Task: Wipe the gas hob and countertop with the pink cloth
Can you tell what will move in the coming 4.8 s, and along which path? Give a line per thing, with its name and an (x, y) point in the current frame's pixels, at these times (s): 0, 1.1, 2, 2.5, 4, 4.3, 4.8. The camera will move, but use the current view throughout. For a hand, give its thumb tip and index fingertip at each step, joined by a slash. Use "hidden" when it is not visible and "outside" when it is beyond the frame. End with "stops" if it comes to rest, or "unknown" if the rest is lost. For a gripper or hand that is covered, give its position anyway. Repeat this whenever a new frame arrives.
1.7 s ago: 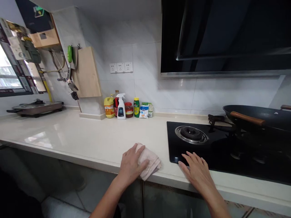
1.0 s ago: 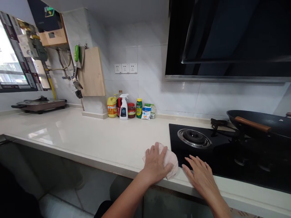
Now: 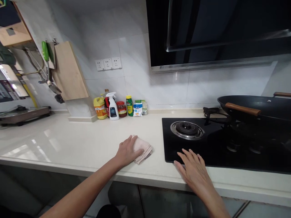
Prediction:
pink cloth: (141, 150) (133, 153) (161, 128) (154, 124) (137, 144) (151, 134) (158, 127)
left hand: (142, 149)/(137, 137) (133, 153)/(134, 140) (165, 124)/(159, 120) (156, 120)/(151, 117) (137, 141)/(135, 133) (151, 132)/(147, 126) (161, 125)/(155, 120)

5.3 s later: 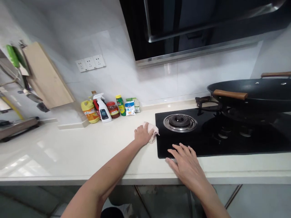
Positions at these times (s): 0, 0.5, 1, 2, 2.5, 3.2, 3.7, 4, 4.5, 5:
pink cloth: (151, 131) (152, 144) (157, 154) (158, 125) (158, 126) (159, 152) (159, 145) (159, 142) stops
left hand: (153, 130)/(147, 123) (153, 142)/(148, 133) (158, 151)/(155, 138) (160, 122)/(153, 117) (159, 124)/(153, 119) (160, 150)/(155, 137) (160, 143)/(155, 131) (160, 140)/(155, 129) (151, 133)/(151, 129) (152, 135)/(148, 135)
right hand: (169, 158)/(169, 151) (169, 159)/(169, 152) (169, 159)/(169, 152) (168, 158)/(168, 151) (169, 158)/(169, 151) (170, 159)/(169, 152) (169, 159)/(169, 152) (169, 159)/(169, 152) (169, 159)/(169, 152) (165, 150)/(164, 144)

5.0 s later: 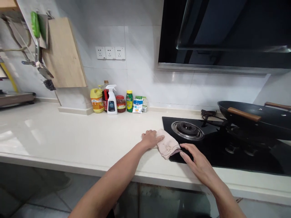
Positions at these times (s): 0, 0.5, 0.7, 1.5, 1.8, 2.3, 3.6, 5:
pink cloth: (167, 144) (161, 145) (162, 143) (179, 151) (185, 152) (214, 162) (213, 147) (165, 127)
left hand: (164, 136)/(157, 136) (162, 134)/(159, 134) (164, 131)/(163, 131) (168, 139)/(171, 139) (165, 132)/(166, 133) (169, 142)/(169, 141) (168, 141)/(169, 140) (170, 145)/(171, 142)
right hand: (181, 153)/(178, 146) (163, 148)/(163, 138) (171, 140)/(170, 138) (180, 142)/(177, 136) (191, 147)/(190, 145) (226, 159)/(226, 152) (208, 149)/(209, 144) (164, 124)/(165, 123)

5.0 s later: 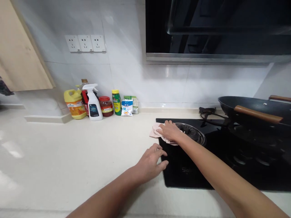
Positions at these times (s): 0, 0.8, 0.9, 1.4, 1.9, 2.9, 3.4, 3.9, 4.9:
pink cloth: (160, 133) (157, 134) (161, 141) (208, 155) (206, 143) (206, 133) (184, 129) (165, 125) (174, 123)
left hand: (166, 162)/(168, 157) (166, 161)/(165, 158) (165, 161)/(166, 163) (166, 164)/(167, 168) (168, 165)/(169, 169) (168, 166)/(171, 164) stops
right hand: (158, 130)/(160, 127) (155, 134)/(157, 131) (158, 145)/(158, 139) (209, 157)/(206, 150) (201, 138)/(204, 137) (199, 128)/(204, 126) unknown

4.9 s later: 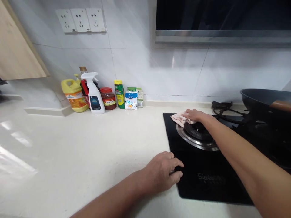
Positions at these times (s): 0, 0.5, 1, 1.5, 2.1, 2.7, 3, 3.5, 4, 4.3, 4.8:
pink cloth: (183, 119) (182, 123) (180, 127) (179, 134) (168, 117) (180, 151) (217, 153) (213, 152) (191, 166) (222, 149) (217, 128)
left hand: (181, 174)/(184, 168) (181, 174)/(184, 168) (182, 175)/(184, 169) (182, 174)/(184, 169) (183, 178)/(185, 169) (177, 159)/(180, 160) (181, 167)/(182, 163) (185, 167)/(185, 157) (178, 155)/(178, 155) (181, 160)/(180, 162) (184, 166)/(183, 166)

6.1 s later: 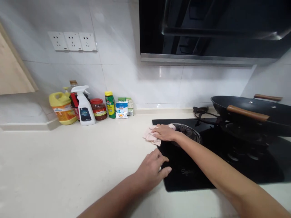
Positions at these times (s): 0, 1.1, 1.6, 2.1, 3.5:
pink cloth: (156, 135) (182, 154) (196, 155) (179, 163) (210, 169)
left hand: (169, 169)/(169, 162) (170, 164)/(172, 161) (165, 158)/(166, 159) (163, 156)/(164, 154) (159, 152)/(160, 156)
right hand: (154, 134)/(152, 133) (183, 157)/(183, 152) (200, 158)/(201, 153) (182, 167)/(182, 158) (214, 172)/(212, 163)

